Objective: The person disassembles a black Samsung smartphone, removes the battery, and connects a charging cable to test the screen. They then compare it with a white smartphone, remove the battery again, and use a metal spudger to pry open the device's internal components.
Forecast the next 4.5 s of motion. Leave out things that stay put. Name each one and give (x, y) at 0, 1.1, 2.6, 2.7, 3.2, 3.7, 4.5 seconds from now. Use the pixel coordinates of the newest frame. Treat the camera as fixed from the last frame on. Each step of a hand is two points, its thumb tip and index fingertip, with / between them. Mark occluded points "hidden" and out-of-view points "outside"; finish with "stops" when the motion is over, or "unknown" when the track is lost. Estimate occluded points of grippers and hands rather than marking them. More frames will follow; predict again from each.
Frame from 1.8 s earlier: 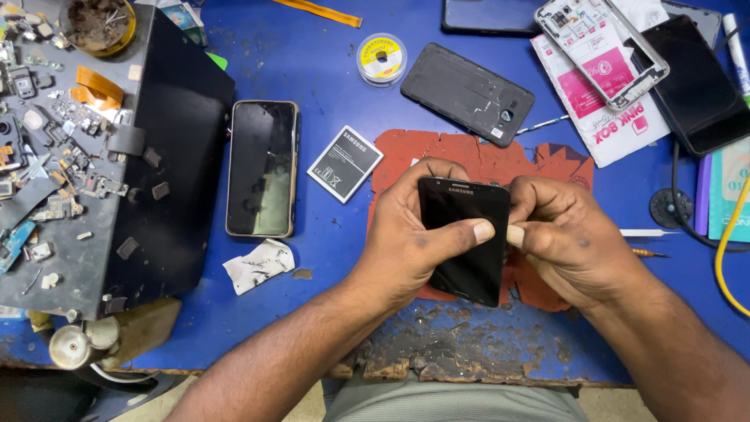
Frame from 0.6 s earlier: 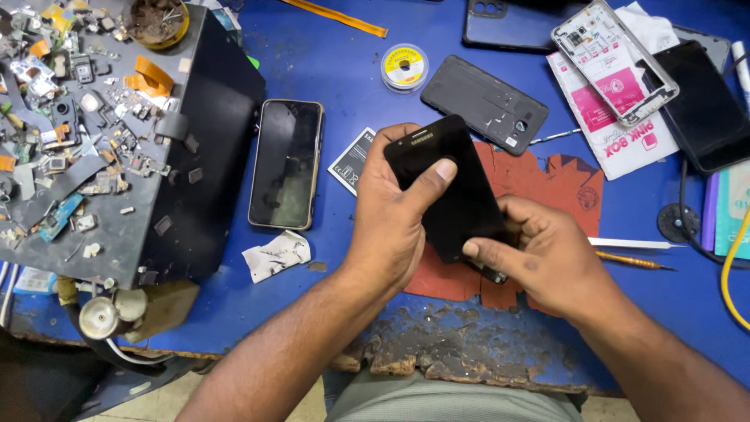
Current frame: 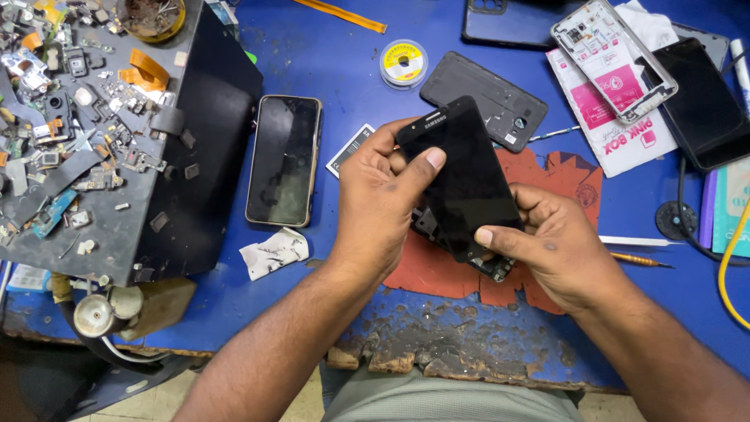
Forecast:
black Samsung smartphone: (462, 182) (436, 180) (449, 183) (474, 176) (488, 175) (476, 181) (476, 177)
left hand: (437, 154)/(435, 124) (458, 189)/(480, 144) (475, 185)/(463, 126) (464, 179)/(440, 108) (445, 161)/(432, 143) (427, 146)/(411, 142) (424, 143)/(411, 129)
right hand: (482, 234)/(472, 209) (482, 240)/(509, 209) (506, 224)/(505, 201) (513, 208)/(530, 190) (527, 198)/(533, 180) (522, 205)/(522, 179) (518, 201)/(523, 177)

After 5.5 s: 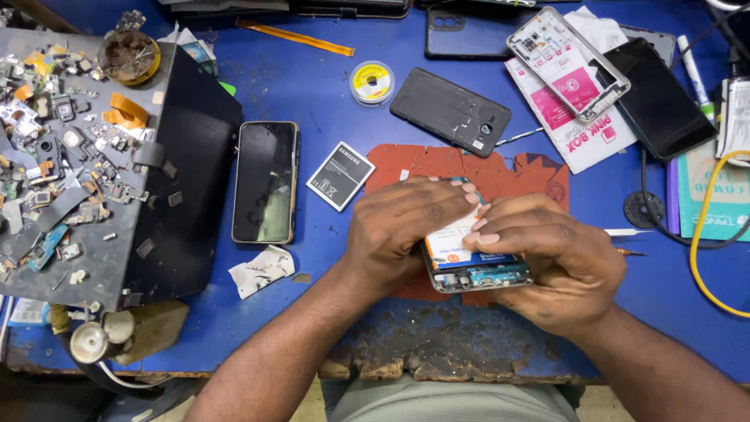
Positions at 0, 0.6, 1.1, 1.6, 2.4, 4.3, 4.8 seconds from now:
black Samsung smartphone: (466, 238) (437, 220) (437, 235) (452, 238) (441, 195) (463, 260) (452, 239)
white charging cable: (127, 384) (127, 384) (127, 384) (127, 384) (127, 384) (150, 354) (152, 379)
left hand: (465, 231)/(473, 201) (430, 198)/(439, 171) (416, 172)/(389, 140) (410, 190)/(382, 161) (397, 172)/(367, 133) (266, 380)/(253, 379) (293, 349)/(302, 349)
right hand: (468, 295)/(489, 246) (476, 262)/(483, 257) (495, 259)/(496, 258) (500, 239)/(523, 226) (463, 226)/(471, 214) (444, 248)/(447, 201) (456, 250)/(462, 190)

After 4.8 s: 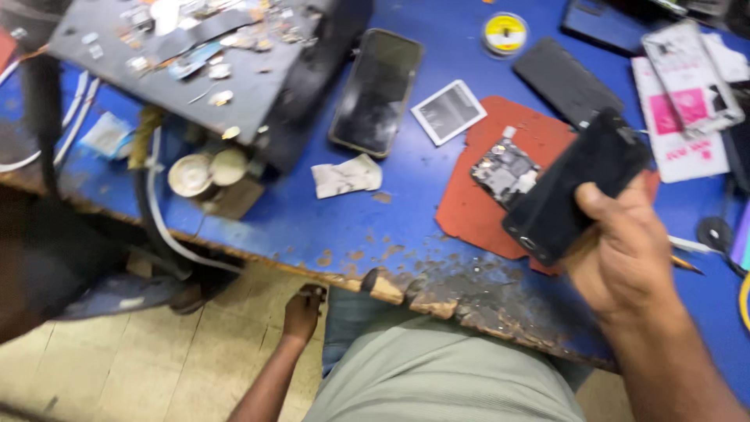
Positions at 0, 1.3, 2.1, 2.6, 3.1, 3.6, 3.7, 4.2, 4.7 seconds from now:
black Samsung smartphone: (574, 188) (553, 185) (567, 186) (601, 180) (579, 202) (556, 229) (557, 233) (553, 232) (540, 178)
white charging cable: (187, 254) (339, 260) (368, 279) (285, 250) stops
left hand: (326, 272)/(331, 276) (496, 246)/(487, 232) (507, 241)/(500, 221) (535, 304)/(530, 266) (517, 242)/(512, 209) (482, 235)/(501, 209) (483, 236)/(504, 211) (479, 233)/(501, 209) (495, 179)/(499, 165)
right hand: (583, 195)/(599, 144) (558, 197)/(546, 165) (555, 205)/(582, 149) (567, 208)/(641, 144) (537, 234)/(627, 174) (597, 254)/(634, 230) (602, 243)/(643, 236) (609, 268)/(634, 262) (613, 168)/(615, 164)

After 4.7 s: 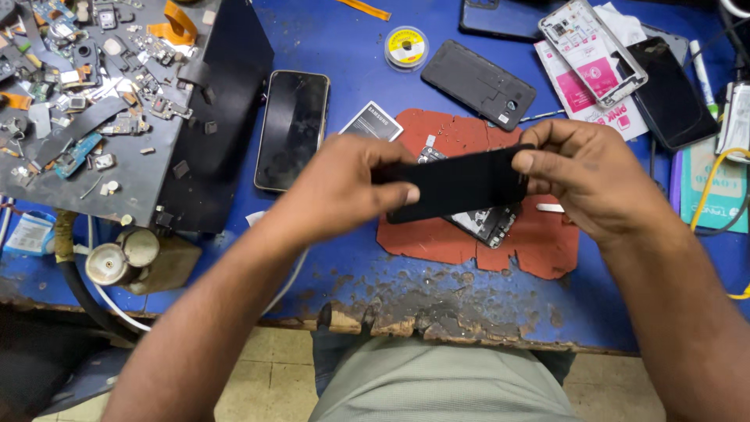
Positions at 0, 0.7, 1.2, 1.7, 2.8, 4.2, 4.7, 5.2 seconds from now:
black Samsung smartphone: (455, 184) (459, 193) (462, 195) (467, 204) (450, 210) (429, 158) (447, 152) (424, 160)
left hand: (408, 196)/(412, 181) (418, 204)/(421, 195) (419, 207)/(423, 197) (439, 219)/(444, 204) (456, 188)/(457, 158) (421, 128)/(416, 90) (438, 127)/(429, 82) (415, 133)/(404, 97)
right hand: (522, 159)/(525, 153) (509, 164)/(510, 165) (508, 165)/(509, 166) (498, 161)/(498, 156) (470, 165)/(472, 155) (433, 202)/(428, 160) (453, 196)/(448, 153) (451, 199)/(442, 168)

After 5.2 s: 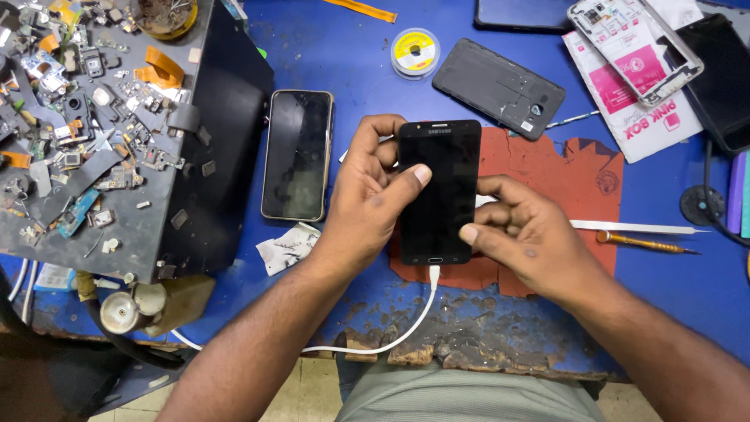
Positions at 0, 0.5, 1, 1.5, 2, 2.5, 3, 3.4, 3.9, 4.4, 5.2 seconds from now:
black Samsung smartphone: (438, 193) (435, 190) (456, 215) (460, 231) stops
left hand: (426, 169)/(413, 128) (422, 169)/(410, 127) (437, 183)/(436, 141) (449, 194)/(451, 155) (454, 198)/(456, 156) (453, 200)/(455, 159) (454, 199)/(455, 158) stops
right hand: (470, 232)/(459, 195) (485, 224)/(471, 194) (507, 207)/(494, 197) (505, 221)/(505, 219) (507, 225)/(510, 223) stops

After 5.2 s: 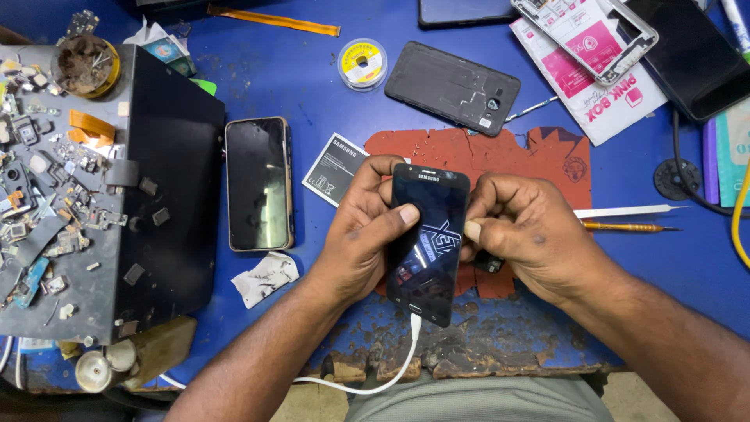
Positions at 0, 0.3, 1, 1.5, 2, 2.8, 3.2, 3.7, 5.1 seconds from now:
black Samsung smartphone: (427, 244) (426, 245) (427, 244) (425, 246) (425, 248) (426, 247) (425, 246) (421, 246) (379, 212)
left hand: (413, 210)/(409, 171) (413, 212)/(408, 171) (413, 211)/(410, 170) (412, 211)/(407, 170) (412, 214)/(408, 172) (412, 213)/(408, 173) (412, 213)/(408, 174) (407, 212)/(402, 173) (365, 186)/(351, 153)

